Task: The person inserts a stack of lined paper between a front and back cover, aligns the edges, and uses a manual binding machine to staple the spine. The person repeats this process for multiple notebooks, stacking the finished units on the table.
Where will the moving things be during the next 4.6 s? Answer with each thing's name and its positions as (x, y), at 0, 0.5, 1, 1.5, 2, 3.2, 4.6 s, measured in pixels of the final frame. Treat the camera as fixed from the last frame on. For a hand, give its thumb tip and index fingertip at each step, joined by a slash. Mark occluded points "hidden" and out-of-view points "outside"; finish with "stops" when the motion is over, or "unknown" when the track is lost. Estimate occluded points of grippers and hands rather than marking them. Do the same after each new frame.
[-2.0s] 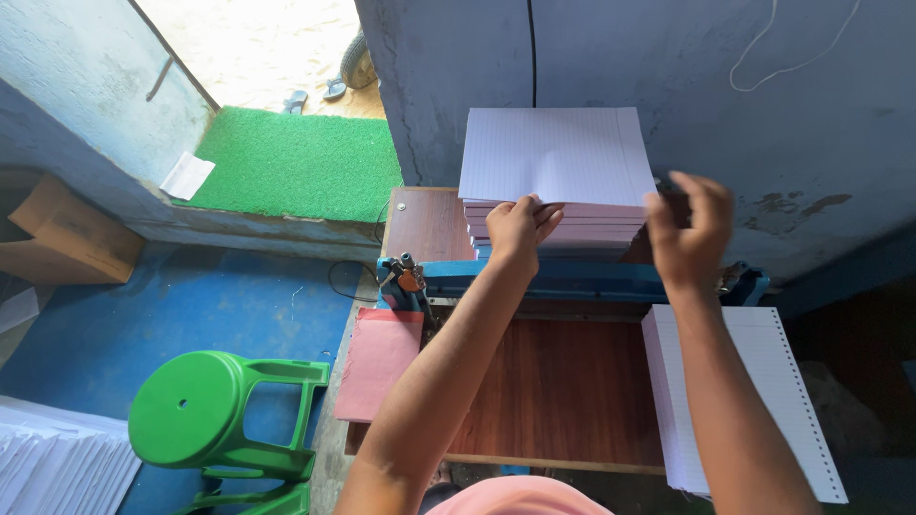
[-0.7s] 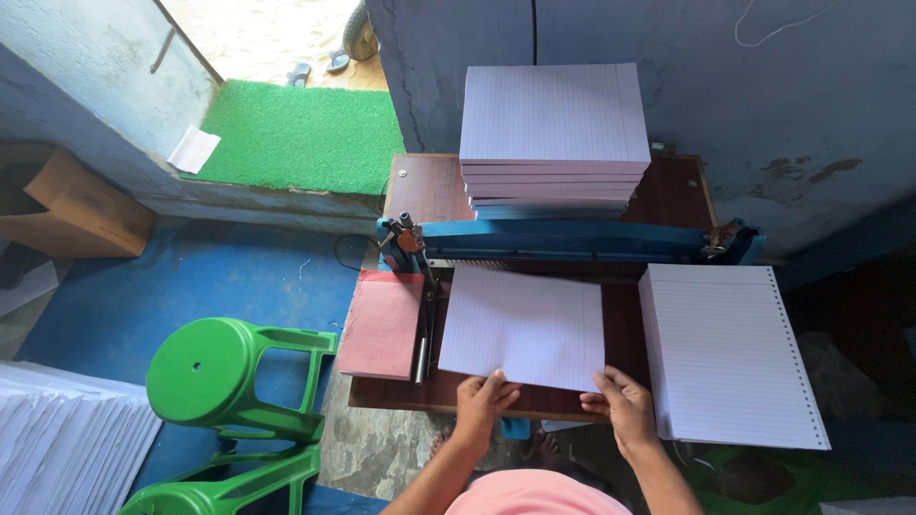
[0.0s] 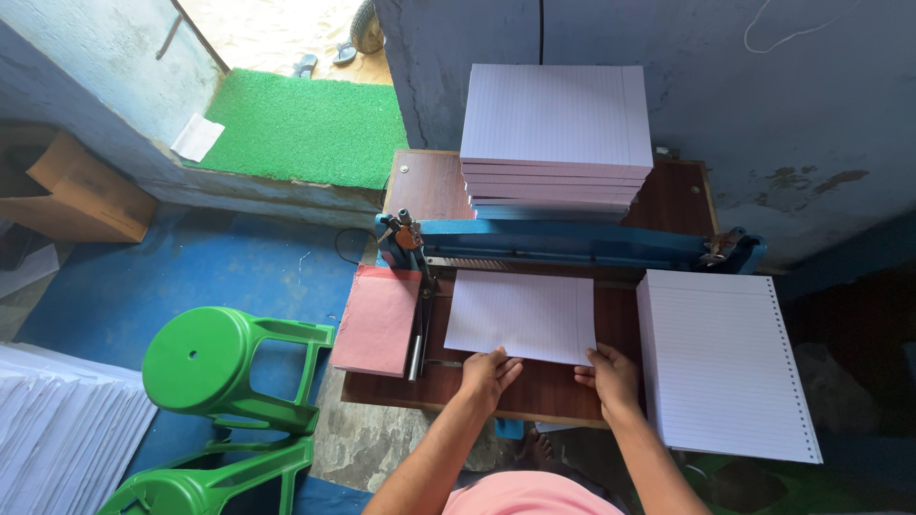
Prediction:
thin bunch of lined paper: (521, 313) (504, 311) stops
left hand: (500, 348)/(507, 353) (485, 344)/(492, 346) (479, 333)/(479, 348) (474, 337)/(476, 351) (473, 343)/(476, 347) (468, 340)/(473, 351) (476, 371)/(483, 364)
right hand: (589, 347)/(586, 342) (572, 340)/(571, 334) (568, 342)/(568, 334) (556, 358)/(565, 332) (553, 363)/(567, 335) (543, 361)/(563, 330) (562, 345)/(565, 345)

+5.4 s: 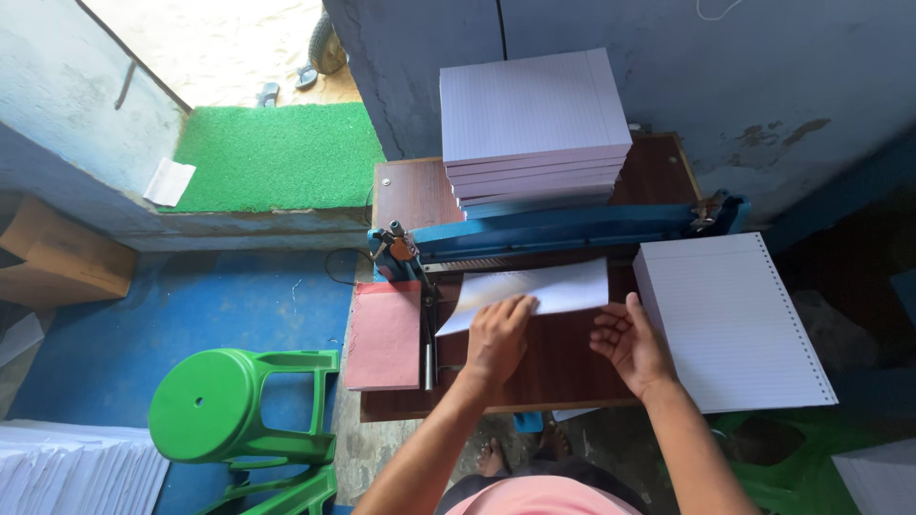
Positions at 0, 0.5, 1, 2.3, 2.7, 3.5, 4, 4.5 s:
thin bunch of lined paper: (527, 293) (587, 256) (711, 315) (743, 317) (744, 317) (748, 315) (712, 321) (712, 321)
left hand: (517, 321)/(531, 298) (535, 257)/(541, 248) (653, 304)/(643, 299) (684, 310)/(671, 299) (685, 312)/(664, 300) (738, 321)/(687, 320) (637, 280)/(608, 266) (543, 210)/(539, 202)
right hand: (625, 299)/(602, 309) (643, 275)/(643, 260) (768, 313)/(767, 302) (786, 306)/(797, 295) (790, 301)/(804, 296) (795, 280)/(784, 296) (792, 225)/(813, 217) (592, 162)/(595, 141)

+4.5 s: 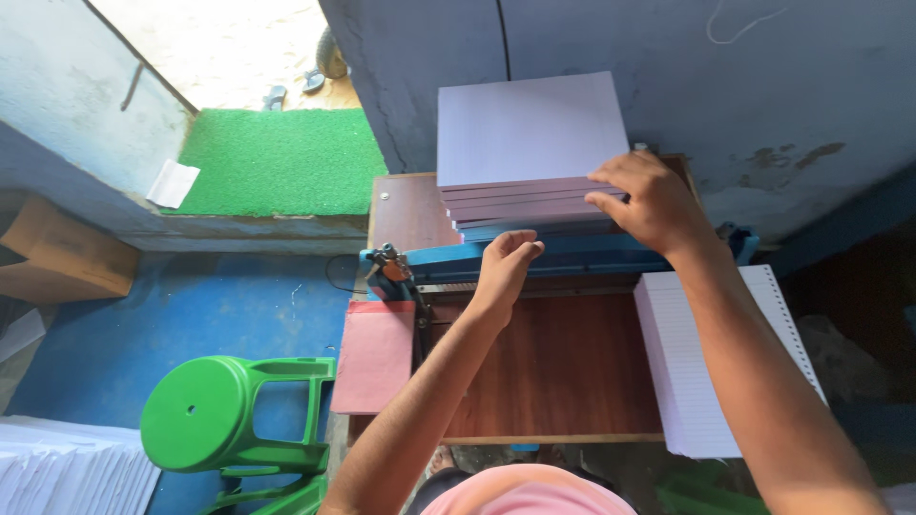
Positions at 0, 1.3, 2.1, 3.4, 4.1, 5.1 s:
thin bunch of lined paper: (530, 129) (527, 125) (528, 128) (551, 191) (536, 344) (515, 328)
left hand: (539, 244)/(535, 233) (519, 253)/(522, 244) (512, 162)/(524, 170) (483, 243)/(494, 248) (487, 396)/(492, 402) (477, 366)/(483, 366)
right hand: (590, 199)/(593, 178) (556, 167)/(559, 165) (561, 178)/(563, 162) (612, 251)/(605, 247) (596, 400)/(590, 397) (565, 360)/(564, 364)

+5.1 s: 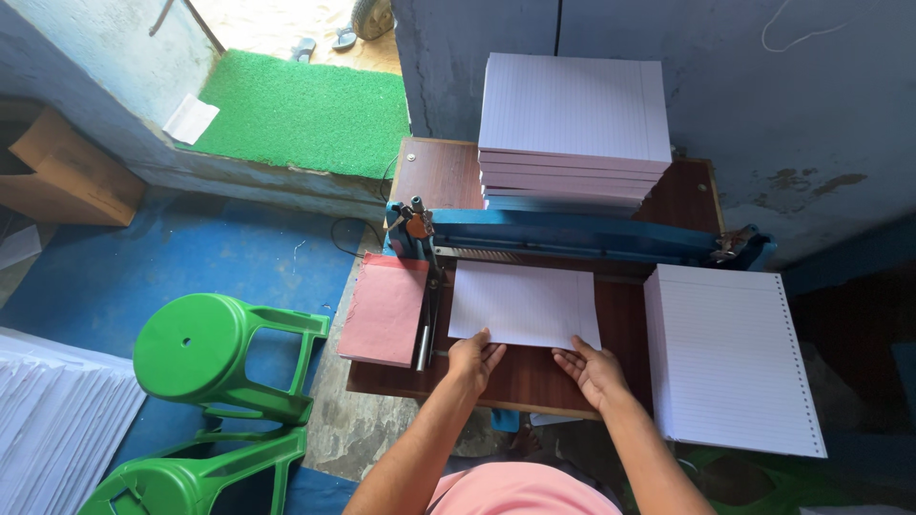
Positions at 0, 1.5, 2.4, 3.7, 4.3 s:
right hand: (573, 334)/(570, 339) (566, 355)/(580, 332) (558, 350)/(580, 329) stops

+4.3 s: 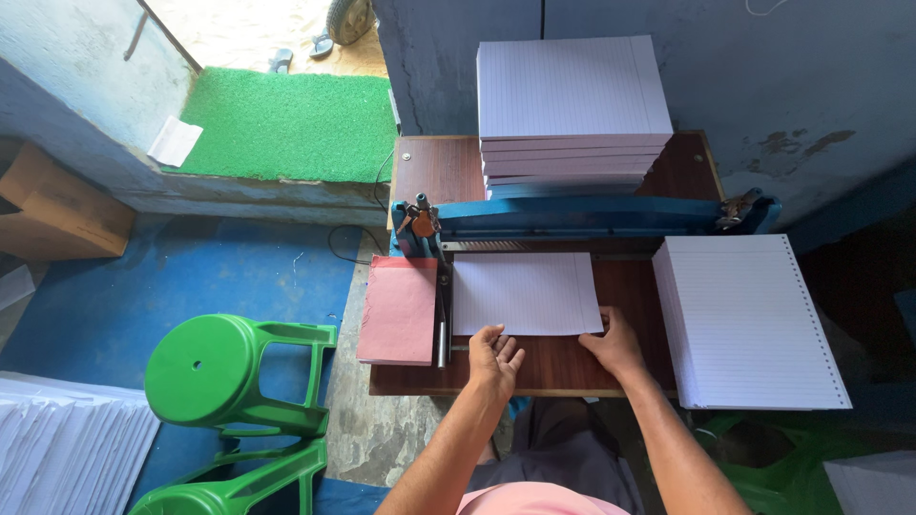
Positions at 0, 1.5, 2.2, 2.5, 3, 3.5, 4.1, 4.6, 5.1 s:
thin bunch of lined paper: (525, 292) (552, 276) (649, 262) (744, 291) (783, 313) (789, 311) (788, 310) (795, 308) (751, 312)
left hand: (499, 328)/(495, 333) (524, 298)/(537, 286) (595, 277)/(595, 272) (682, 297)/(670, 297) (721, 312)/(695, 309) (720, 314)/(697, 301) (738, 312)/(702, 300) (773, 313)/(695, 300) (732, 304)/(681, 295)
right hand: (577, 333)/(594, 308) (635, 297)/(619, 301) (700, 278)/(694, 270) (785, 299)/(778, 287) (811, 321)/(822, 305) (814, 318)/(826, 305) (825, 289)/(824, 297) (844, 277)/(802, 295) (838, 266)/(831, 274)

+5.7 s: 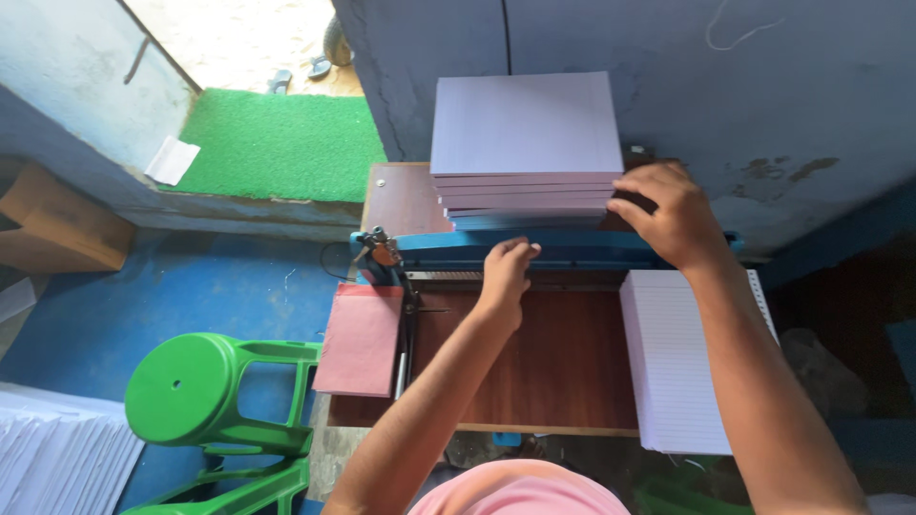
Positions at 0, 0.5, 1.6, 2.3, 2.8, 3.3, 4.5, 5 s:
thin bunch of lined paper: (525, 123) (525, 123) (522, 121) (524, 120) (522, 127) (521, 196) (504, 331) (498, 322)
left hand: (534, 247)/(527, 240) (495, 242)/(494, 236) (498, 246)/(504, 242) (506, 145)/(515, 156) (495, 165)/(507, 170) (480, 246)/(488, 257) (486, 371)/(492, 379) (484, 358)/(490, 358)
right hand: (613, 204)/(620, 182) (554, 173)/(556, 168) (558, 166)/(562, 163) (557, 166)/(559, 162) (615, 160)/(622, 161) (598, 253)/(595, 246) (573, 371)/(572, 361) (565, 351)/(565, 342)

